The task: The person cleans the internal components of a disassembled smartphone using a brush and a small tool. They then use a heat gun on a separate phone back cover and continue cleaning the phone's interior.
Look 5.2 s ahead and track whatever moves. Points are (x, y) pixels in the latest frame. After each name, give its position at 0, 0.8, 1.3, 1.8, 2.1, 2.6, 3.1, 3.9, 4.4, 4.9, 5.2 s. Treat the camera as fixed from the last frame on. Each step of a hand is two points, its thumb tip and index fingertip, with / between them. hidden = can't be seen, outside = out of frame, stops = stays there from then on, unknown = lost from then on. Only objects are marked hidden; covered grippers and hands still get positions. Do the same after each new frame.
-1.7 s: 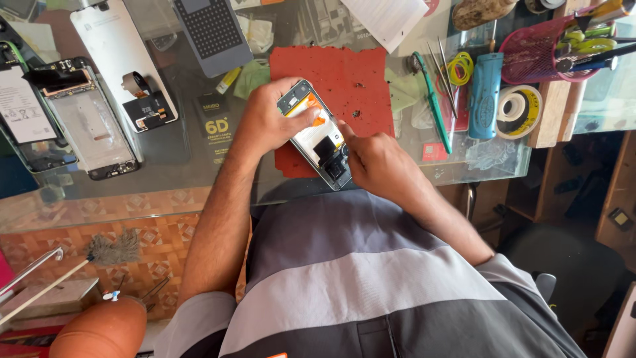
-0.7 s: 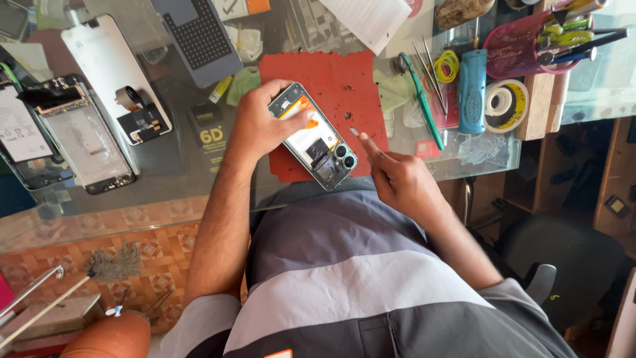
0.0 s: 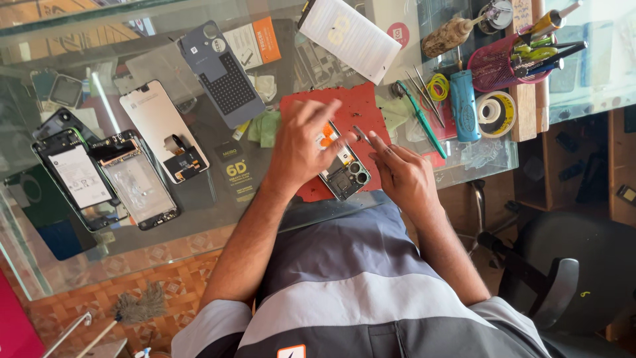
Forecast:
opened smartphone with exposed battery: (338, 162) (329, 173) (325, 158) (322, 159) (322, 157) (327, 156) (327, 155) (329, 152) (322, 135) stops
thin metal pry tool: (367, 140) (397, 129) (389, 129) stops
grimy squeeze bottle with nozzle: (447, 36) (447, 36) (441, 34) (373, 133) (365, 146) (352, 145) (362, 134) (416, 192) (401, 198) (399, 195) (404, 187)
left hand: (352, 136)/(335, 103) (340, 115)/(313, 88) (334, 161)/(289, 126) (328, 152)/(278, 121) (319, 139)/(296, 117) (318, 140)/(297, 110) (318, 139)/(297, 111) (318, 135)/(303, 113) (298, 122)/(284, 111) stops
right hand: (377, 158)/(370, 132) (404, 134)/(404, 120) (427, 46)/(467, 12) (371, 146)/(377, 114) (362, 158)/(365, 129) (348, 158)/(349, 127) (357, 145)/(363, 116) (409, 205)/(415, 179) (395, 212)/(398, 183) (390, 210)/(395, 182) (397, 201)/(403, 175)

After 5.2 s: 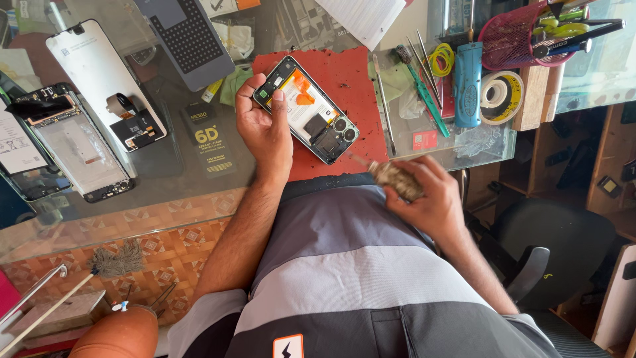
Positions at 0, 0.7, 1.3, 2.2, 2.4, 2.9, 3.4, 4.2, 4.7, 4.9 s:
opened smartphone with exposed battery: (306, 109) (308, 110) (314, 123) (311, 124) (310, 129) (314, 127) (312, 123) (307, 123) (309, 119) (310, 118)
grimy squeeze bottle with nozzle: (396, 180) (434, 146) outside outside outside outside outside outside hidden hidden
green toothbrush: (424, 92) (424, 92) (424, 92) (374, 77) (311, 89) (305, 87) (331, 88) (330, 114) (335, 113) (348, 154)
left hand: (280, 92)/(264, 76) (279, 87)/(267, 69) (307, 93)/(292, 65) (308, 90)/(287, 67) (307, 91)/(285, 68) (310, 92)/(282, 62) (311, 94)/(277, 55) (307, 89)/(286, 62) (309, 87)/(291, 62) (311, 86)/(293, 59)
right hand: (387, 190)/(396, 162) (421, 146)/(434, 119) (435, 14)/outside (377, 104)/(378, 59) (328, 104)/(307, 72) (323, 103)/(296, 74) (336, 97)/(304, 76) (348, 132)/(330, 94) (351, 147)/(336, 103) (365, 181)/(350, 139)

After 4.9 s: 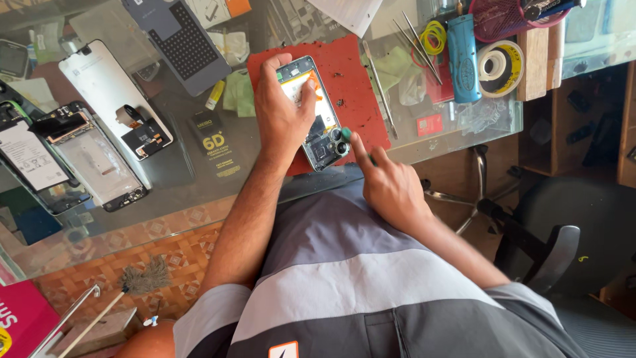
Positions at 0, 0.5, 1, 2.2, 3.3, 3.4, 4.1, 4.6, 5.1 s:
opened smartphone with exposed battery: (312, 113) (312, 114) (308, 113) (295, 108) (299, 120) (299, 121) (298, 121) (304, 121) (292, 109)
green toothbrush: (353, 145) (360, 156) (354, 138) (383, 125) (354, 113) (350, 104) (358, 141) (367, 118) (364, 109)
left hand: (310, 83)/(289, 59) (309, 81)/(289, 59) (307, 83)/(282, 60) (271, 81)/(251, 65) (280, 126)/(261, 113) (281, 126)/(261, 114) (282, 130)/(262, 118) (289, 135)/(268, 124) (281, 136)/(256, 128)
right hand: (373, 171)/(353, 130) (378, 181)/(360, 144) (369, 162)/(355, 127) (394, 149)/(385, 112) (372, 141)/(354, 99) (372, 137)/(354, 97) (379, 162)/(358, 129) (378, 147)/(370, 109) (378, 133)/(364, 94)

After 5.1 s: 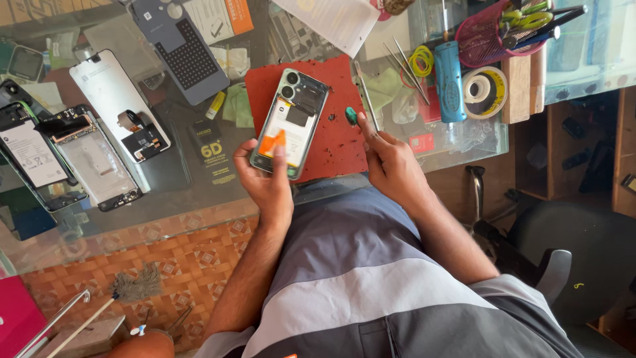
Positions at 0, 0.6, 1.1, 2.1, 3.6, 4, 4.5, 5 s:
opened smartphone with exposed battery: (290, 123) (320, 128) (324, 128) (322, 128) (307, 136) stops
thin metal pry tool: (366, 95) (366, 95) (366, 95) (366, 95) (349, 129) (348, 150) (337, 147) (340, 145)
green toothbrush: (359, 127) (339, 93) (344, 98) (352, 167) (402, 95) stops
left hand: (278, 149)/(255, 140) (322, 141)/(304, 128) (326, 117)/(315, 124) (324, 116)/(314, 123) (303, 112)/(284, 103) stops
right hand: (371, 150)/(358, 112) (347, 119)/(342, 78) (354, 124)/(351, 86) (370, 193)/(357, 157) (366, 125)/(365, 114) (345, 127)/(335, 119) (340, 126)/(330, 116) (339, 124)/(329, 117)

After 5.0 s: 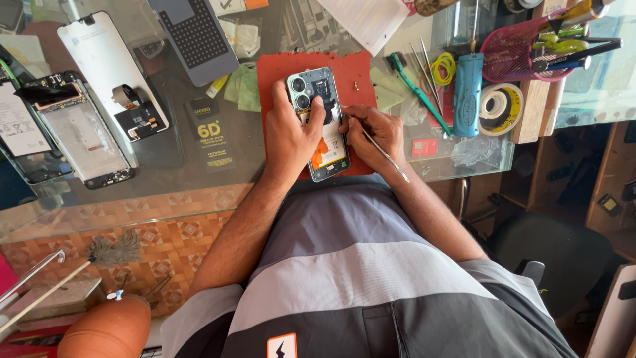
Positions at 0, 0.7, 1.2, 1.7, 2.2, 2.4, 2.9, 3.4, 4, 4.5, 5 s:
thin metal pry tool: (378, 146) (382, 145) (378, 144) (377, 147) (378, 150) (375, 153) (373, 147) (371, 131) (369, 138) (375, 125) (374, 145)
right hand: (353, 119)/(344, 110) (356, 117)/(347, 110) (355, 116)/(346, 109) (352, 117)/(343, 109) (351, 118)/(344, 110) (350, 121)/(345, 110) (347, 113)/(343, 102) (348, 102)/(342, 95) (346, 105)/(341, 97) (351, 93)/(342, 99) (353, 111)/(344, 109)

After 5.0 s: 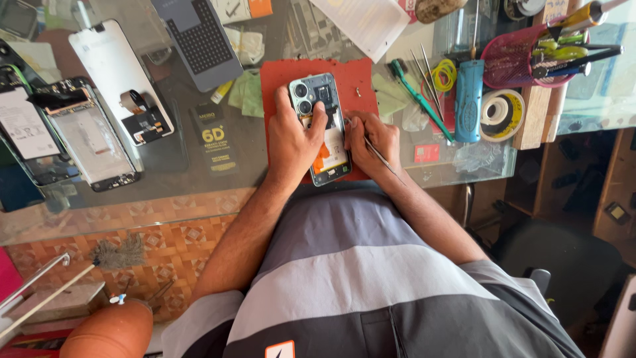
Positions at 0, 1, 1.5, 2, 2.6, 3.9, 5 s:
thin metal pry tool: (376, 151) (396, 97) stops
green toothbrush: (422, 99) (424, 72) (424, 80) (341, 106) (348, 125) (317, 95) (381, 152)
metal tweezers: (428, 82) (435, 64) (426, 69) (431, 85) stops
left hand: (322, 104)/(302, 92) (320, 106)/(291, 73) (318, 106)/(295, 75) (318, 106)/(295, 76) (317, 105)/(296, 75) (320, 104)/(297, 77) (317, 100)/(294, 73)
right hand: (355, 117)/(346, 115) (425, 102)/(423, 68) (428, 98)/(435, 86) (354, 131)/(335, 95) (364, 149)/(344, 112) (340, 119)/(319, 82) (391, 180)/(378, 143)

